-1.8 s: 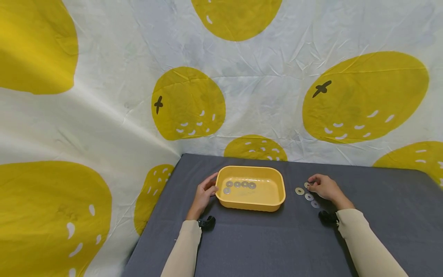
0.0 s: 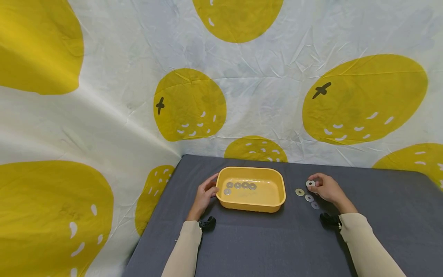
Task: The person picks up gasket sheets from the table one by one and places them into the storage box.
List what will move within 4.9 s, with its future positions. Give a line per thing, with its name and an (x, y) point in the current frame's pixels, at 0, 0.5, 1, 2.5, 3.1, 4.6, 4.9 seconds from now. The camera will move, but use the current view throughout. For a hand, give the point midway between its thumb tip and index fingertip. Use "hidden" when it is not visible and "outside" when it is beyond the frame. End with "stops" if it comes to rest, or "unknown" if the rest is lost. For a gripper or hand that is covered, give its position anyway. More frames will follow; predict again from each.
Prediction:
round metal gasket: (310, 184) (308, 181) (303, 181) (291, 178) (279, 176) (250, 178) (246, 180)
right hand: (314, 185) (312, 184) (307, 184) (295, 180) (282, 177) (254, 181) (249, 183)

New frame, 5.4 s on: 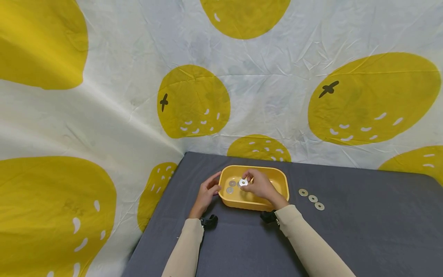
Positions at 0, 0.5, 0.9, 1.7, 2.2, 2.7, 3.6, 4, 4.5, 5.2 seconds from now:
round metal gasket: (244, 182) (239, 185) (237, 186) (238, 189) stops
right hand: (247, 185) (242, 188) (240, 189) (241, 192) (242, 184) (274, 172) (309, 192) (309, 194) (309, 193) (305, 188)

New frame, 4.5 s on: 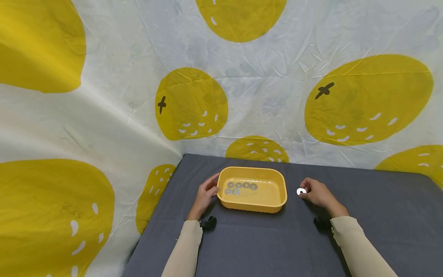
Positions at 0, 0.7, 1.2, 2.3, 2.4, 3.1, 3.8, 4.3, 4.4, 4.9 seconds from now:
round metal gasket: (301, 192) (301, 189) (298, 185) (295, 183) (295, 183) (292, 180) (282, 179) (273, 178) (271, 179) (262, 180)
right hand: (306, 194) (302, 188) (302, 187) (298, 185) (298, 185) (296, 182) (285, 181) (277, 181) (275, 181) (266, 183)

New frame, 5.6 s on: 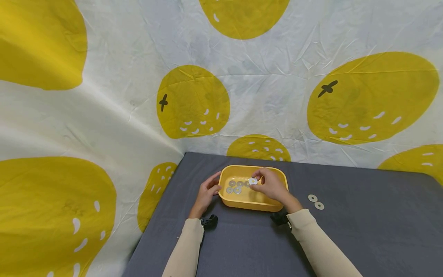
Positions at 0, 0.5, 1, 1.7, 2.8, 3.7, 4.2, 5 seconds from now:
round metal gasket: (253, 181) (248, 181) (244, 183) (246, 186) (246, 189) stops
right hand: (256, 184) (251, 184) (247, 185) (249, 188) (249, 192) (277, 168) (313, 183) (318, 199)

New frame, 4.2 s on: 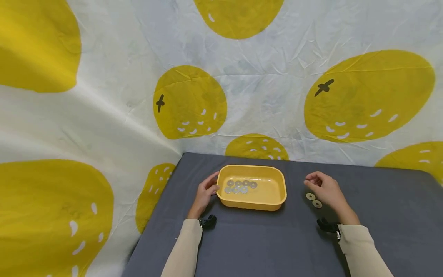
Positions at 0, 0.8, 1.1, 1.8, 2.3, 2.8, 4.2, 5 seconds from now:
round metal gasket: (311, 196) (310, 197) (311, 197) (312, 197) (310, 187) (304, 184) (292, 183) (282, 184)
right hand: (310, 182) (315, 198) (316, 198) (316, 197) (312, 188) (306, 185) (296, 184) (287, 185)

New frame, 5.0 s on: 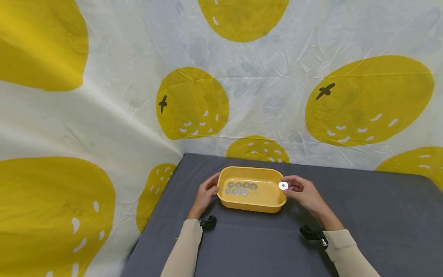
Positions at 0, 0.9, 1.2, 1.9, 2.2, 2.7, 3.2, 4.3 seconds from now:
round metal gasket: (283, 185) (260, 181) (252, 182) (240, 187) (236, 190) (234, 196) stops
right hand: (288, 187) (264, 183) (256, 183) (244, 188) (241, 191) (239, 196) (238, 196) (287, 178)

